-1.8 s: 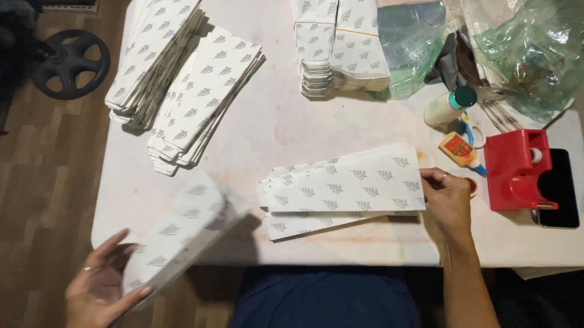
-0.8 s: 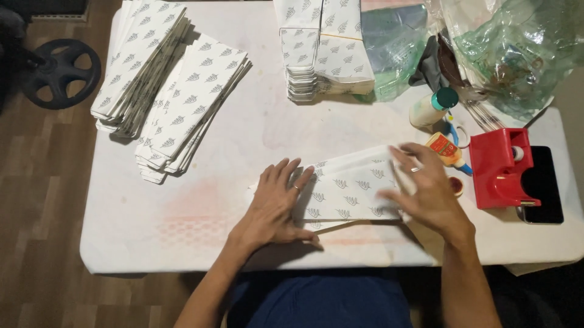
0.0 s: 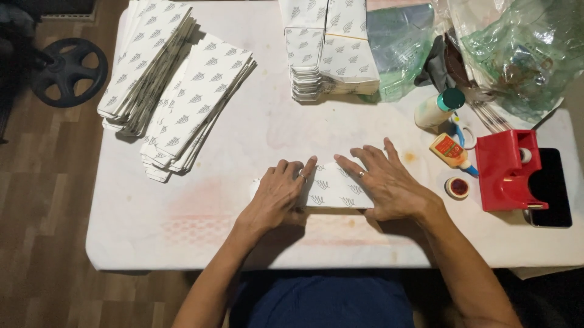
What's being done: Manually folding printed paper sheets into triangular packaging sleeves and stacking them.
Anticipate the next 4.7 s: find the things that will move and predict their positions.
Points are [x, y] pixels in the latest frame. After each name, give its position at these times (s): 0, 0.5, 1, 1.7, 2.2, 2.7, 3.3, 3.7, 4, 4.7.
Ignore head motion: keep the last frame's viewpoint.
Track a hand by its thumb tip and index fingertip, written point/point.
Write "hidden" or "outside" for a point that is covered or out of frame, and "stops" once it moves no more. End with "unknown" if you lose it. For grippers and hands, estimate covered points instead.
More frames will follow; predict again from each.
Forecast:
bunch of printed paper sleeves: [201, 96] [201, 96] [201, 96] [201, 96] [201, 96] [196, 93] [187, 104] [294, 188] [313, 202] [311, 209]
left hand: [297, 213]/[315, 156] [323, 197]/[321, 165] [315, 197]/[316, 167] [283, 200]/[256, 172] [218, 119]/[179, 86] [211, 124]/[176, 94] [201, 126]/[167, 83] [261, 222]/[255, 165] [272, 239]/[275, 186] [276, 246]/[273, 194]
right hand: [371, 210]/[335, 155] [322, 207]/[324, 166] [350, 195]/[353, 164] [382, 193]/[405, 159] [328, 208]/[322, 177] [327, 215]/[325, 179] [353, 209]/[351, 174] [368, 171]/[365, 152] [364, 186]/[366, 172] [361, 192]/[363, 181]

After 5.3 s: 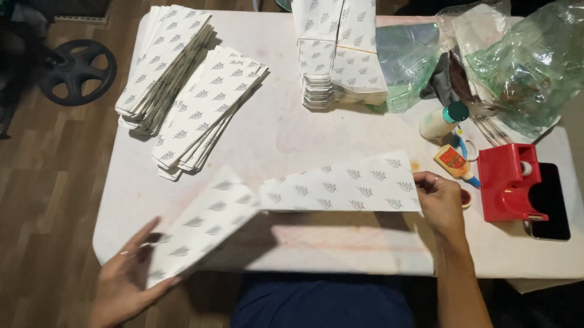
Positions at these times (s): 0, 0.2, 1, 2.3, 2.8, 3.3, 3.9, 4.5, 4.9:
bunch of printed paper sleeves: [201, 228] [194, 229] [295, 236] [233, 237] [283, 233] [249, 221] [307, 236] [276, 242] [215, 236]
printed paper sleeve: hidden hidden hidden [352, 201] [325, 193] [335, 194] hidden hidden hidden
left hand: [180, 280]/[158, 222] [177, 285]/[149, 226] [257, 276]/[252, 217] [203, 289]/[191, 234] [243, 282]/[236, 227] [222, 272]/[208, 220] [269, 278]/[267, 222] [240, 281]/[233, 228] [191, 293]/[168, 237]
right hand: [402, 186]/[403, 180] [415, 177]/[411, 177] [373, 206]/[376, 195] [401, 189]/[400, 182] [372, 196]/[371, 192] [337, 219]/[340, 190] [350, 218]/[349, 209] [389, 205]/[393, 190] [421, 183]/[423, 174]

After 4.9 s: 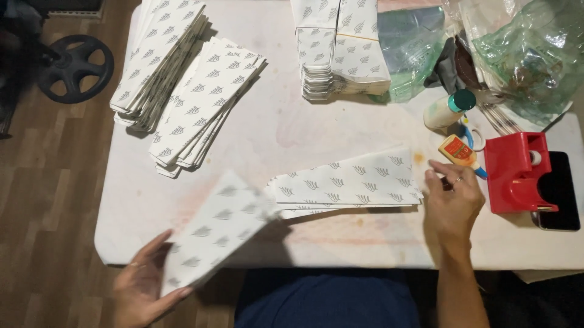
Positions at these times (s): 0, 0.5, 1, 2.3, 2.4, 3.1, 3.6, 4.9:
bunch of printed paper sleeves: [214, 232] [314, 233] [184, 227] [352, 196] [350, 196] hidden hidden hidden
bunch of printed paper sleeves: hidden hidden hidden hidden hidden [213, 99] [213, 99] [234, 137]
left hand: [192, 290]/[167, 235] [274, 279]/[271, 221] [169, 291]/[138, 236] [277, 208]/[265, 174] [282, 198]/[269, 167] [305, 215]/[326, 160] [337, 196]/[335, 164] [232, 161]/[203, 115]
right hand: [424, 174]/[427, 165] [362, 217]/[359, 210] [420, 182]/[419, 174] [427, 180]/[426, 174] [437, 175]/[435, 167] [382, 215]/[356, 158] [340, 201]/[338, 170] [415, 188]/[423, 166]

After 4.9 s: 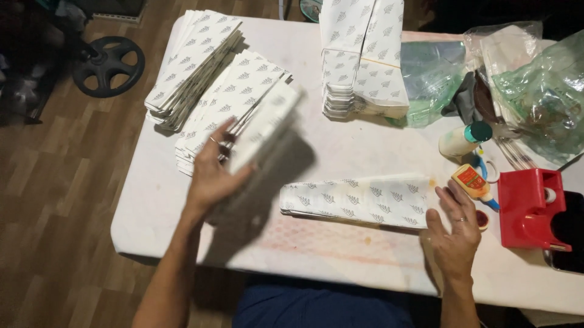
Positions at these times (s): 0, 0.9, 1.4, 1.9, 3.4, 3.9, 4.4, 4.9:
bunch of printed paper sleeves: [260, 141] [339, 228] [220, 213] [328, 239] [251, 225] [319, 239] [285, 234] [289, 234]
left hand: [254, 164]/[233, 119] [294, 261]/[305, 202] [202, 259]/[184, 200] [291, 273]/[297, 211] [226, 265]/[219, 208] [282, 271]/[286, 214] [252, 269]/[250, 214] [254, 272]/[251, 217]
right hand: [429, 210]/[438, 189] [390, 221]/[389, 212] [445, 204]/[440, 199] [377, 232]/[376, 221] [427, 209]/[426, 199] [369, 234]/[368, 221] [415, 222]/[415, 207] [409, 216]/[405, 209]

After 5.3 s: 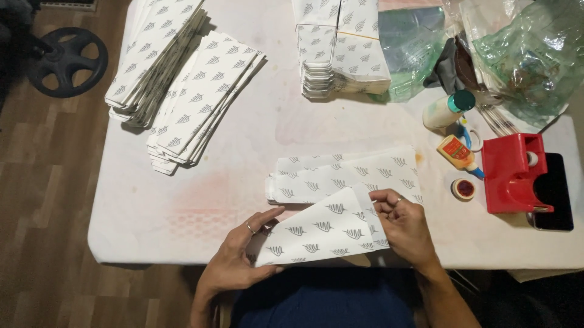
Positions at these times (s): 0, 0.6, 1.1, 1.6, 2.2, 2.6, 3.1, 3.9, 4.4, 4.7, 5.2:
bunch of printed paper sleeves: [318, 230] [217, 230] [313, 231] [189, 231] [317, 235] [204, 226] [294, 227] [350, 183] hidden hidden hidden
left hand: [282, 264]/[279, 209] [196, 275]/[177, 221] [278, 267]/[275, 211] [171, 277]/[145, 225] [276, 269]/[274, 213] [181, 278]/[155, 222] [255, 268]/[252, 209] [325, 228]/[334, 152] [312, 207]/[330, 154] [344, 193]/[337, 157] [331, 192]/[332, 159]
right hand: [369, 213]/[366, 199] [430, 174]/[430, 164] [363, 215]/[361, 203] [423, 180]/[426, 168] [372, 211]/[368, 207] [427, 179]/[435, 169] [381, 208]/[381, 185] [376, 207]/[387, 147] [377, 211]/[352, 154] [338, 207]/[341, 158] [379, 193]/[382, 160]

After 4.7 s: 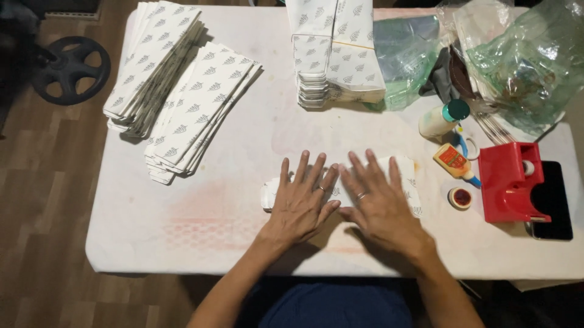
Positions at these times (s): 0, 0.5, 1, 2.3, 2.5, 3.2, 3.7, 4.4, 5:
bunch of printed paper sleeves: [207, 102] [207, 102] [208, 97] [315, 196] [321, 213] [289, 229] [215, 230] [261, 235] [291, 246]
printed paper sleeve: hidden hidden hidden hidden hidden hidden hidden [364, 207] [344, 185]
left hand: [341, 202]/[334, 165] [329, 200]/[329, 167] [218, 128]/[183, 97] [262, 243]/[253, 179] [273, 264]/[267, 193] [250, 275]/[243, 209] [174, 289]/[166, 238] [218, 281]/[213, 220] [242, 288]/[240, 219]
right hand: [335, 216]/[338, 167] [376, 200]/[380, 168] [399, 200]/[404, 179] [381, 192]/[385, 163] [370, 205]/[380, 183] [382, 206]/[385, 188] [422, 178]/[421, 173] [392, 202]/[398, 190] [352, 223]/[350, 208]

